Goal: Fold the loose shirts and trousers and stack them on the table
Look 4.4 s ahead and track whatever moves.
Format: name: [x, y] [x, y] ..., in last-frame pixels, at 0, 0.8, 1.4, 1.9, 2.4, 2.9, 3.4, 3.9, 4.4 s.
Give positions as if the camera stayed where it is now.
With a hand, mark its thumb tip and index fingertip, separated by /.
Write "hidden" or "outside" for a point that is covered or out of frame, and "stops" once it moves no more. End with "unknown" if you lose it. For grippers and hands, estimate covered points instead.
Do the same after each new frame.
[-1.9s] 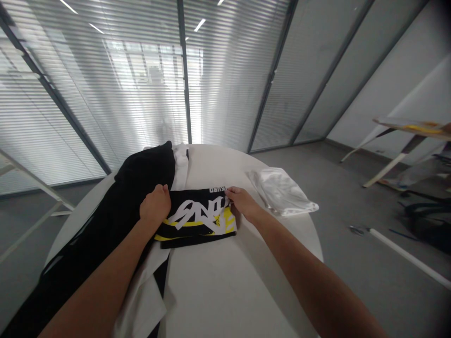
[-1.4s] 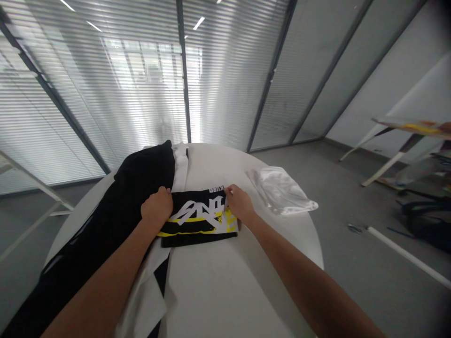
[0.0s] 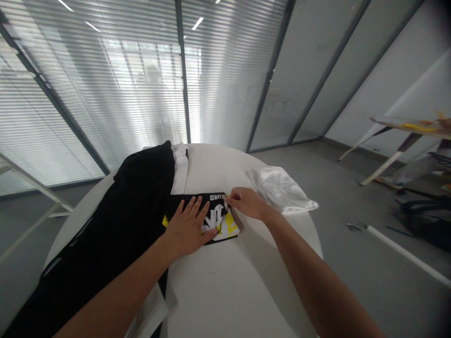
black T-shirt with yellow and white graffiti print: [204, 219] [205, 219] [206, 219] [206, 220] [203, 220] [200, 222] [201, 228] [215, 219] [293, 167]
left hand: [216, 229]/[209, 203] [216, 230]/[209, 205] [215, 229]/[208, 204] [210, 223]/[206, 203] [198, 212]/[194, 195] [185, 200]/[183, 193] [176, 193]/[178, 192] [167, 195]/[167, 187] [167, 196]/[167, 187]
right hand: [224, 200]/[230, 202] [228, 205]/[232, 214] [226, 197]/[225, 201] [220, 197]/[220, 190] [221, 196]/[226, 192] [217, 209]/[219, 193] [205, 202]/[211, 198] [216, 192]/[217, 196] [307, 142]/[296, 147]

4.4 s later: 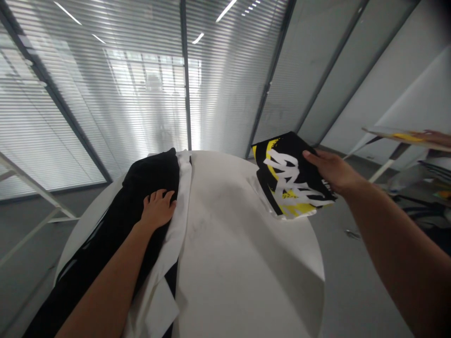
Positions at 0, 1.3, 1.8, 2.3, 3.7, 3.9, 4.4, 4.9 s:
black T-shirt with yellow and white graffiti print: [292, 175] [284, 192] stops
black Nike T-shirt: [115, 233] [115, 233] [115, 233] [115, 233] [136, 235] [136, 236] [125, 243] [128, 252]
left hand: [174, 201]/[173, 192] [174, 202]/[173, 192] [174, 201]/[173, 192] [174, 201]/[173, 192] [135, 195]/[134, 188] [141, 196]/[135, 192] [130, 232]/[128, 232] [152, 211]/[150, 203]
right hand: [305, 152]/[295, 156] [235, 197]/[233, 187] [218, 206]/[216, 196] [218, 206]/[216, 196] [218, 206]/[216, 197] [218, 206]/[216, 197] [219, 206]/[217, 197] [224, 205]/[217, 199]

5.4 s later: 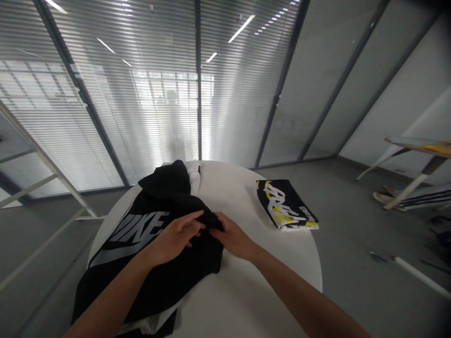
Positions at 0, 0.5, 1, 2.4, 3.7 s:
black Nike T-shirt: [156, 249] [192, 252] [192, 258] [201, 234] [202, 234]
left hand: [199, 224]/[202, 212] [154, 223]/[153, 215] [159, 218]/[159, 216] unknown
right hand: [211, 232]/[208, 216] [270, 227]/[264, 229] [213, 226]/[209, 216] [242, 181]/[249, 176] [222, 195]/[225, 188]

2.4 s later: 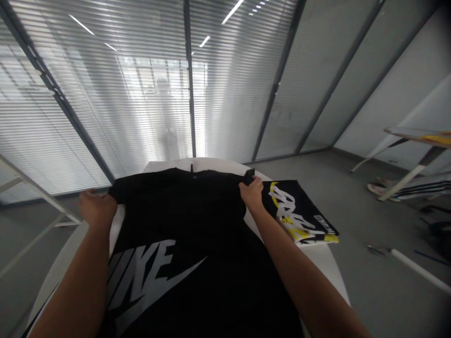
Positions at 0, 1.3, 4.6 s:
right hand: [243, 183]/[250, 177] [218, 202]/[222, 192] [204, 209]/[207, 197]

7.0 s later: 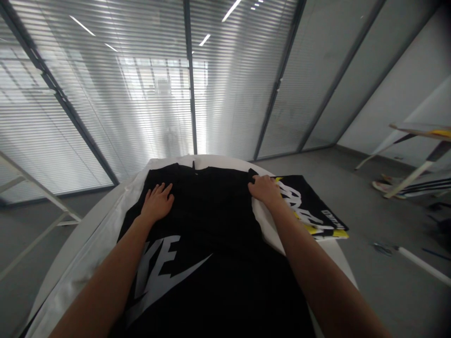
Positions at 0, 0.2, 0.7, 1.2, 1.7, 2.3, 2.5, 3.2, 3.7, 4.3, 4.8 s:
right hand: [251, 183]/[254, 178] [254, 184]/[255, 180] [252, 180]/[251, 180] [255, 181]/[258, 173] [250, 182]/[248, 167] [225, 195]/[226, 183] [225, 198]/[225, 184] [233, 192]/[235, 190] [237, 189]/[234, 184] [236, 191]/[231, 181] [230, 190]/[225, 175]

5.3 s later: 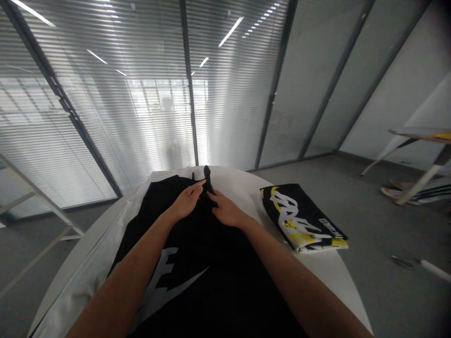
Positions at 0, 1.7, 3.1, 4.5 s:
black Nike T-shirt: [197, 263] [177, 267] [178, 266] [181, 265]
left hand: [201, 187]/[205, 181] [149, 193]/[149, 178] [153, 201]/[152, 199] [164, 195]/[167, 191]
right hand: [215, 210]/[203, 192] [177, 282]/[158, 258] [194, 226]/[190, 211] [206, 213]/[199, 203]

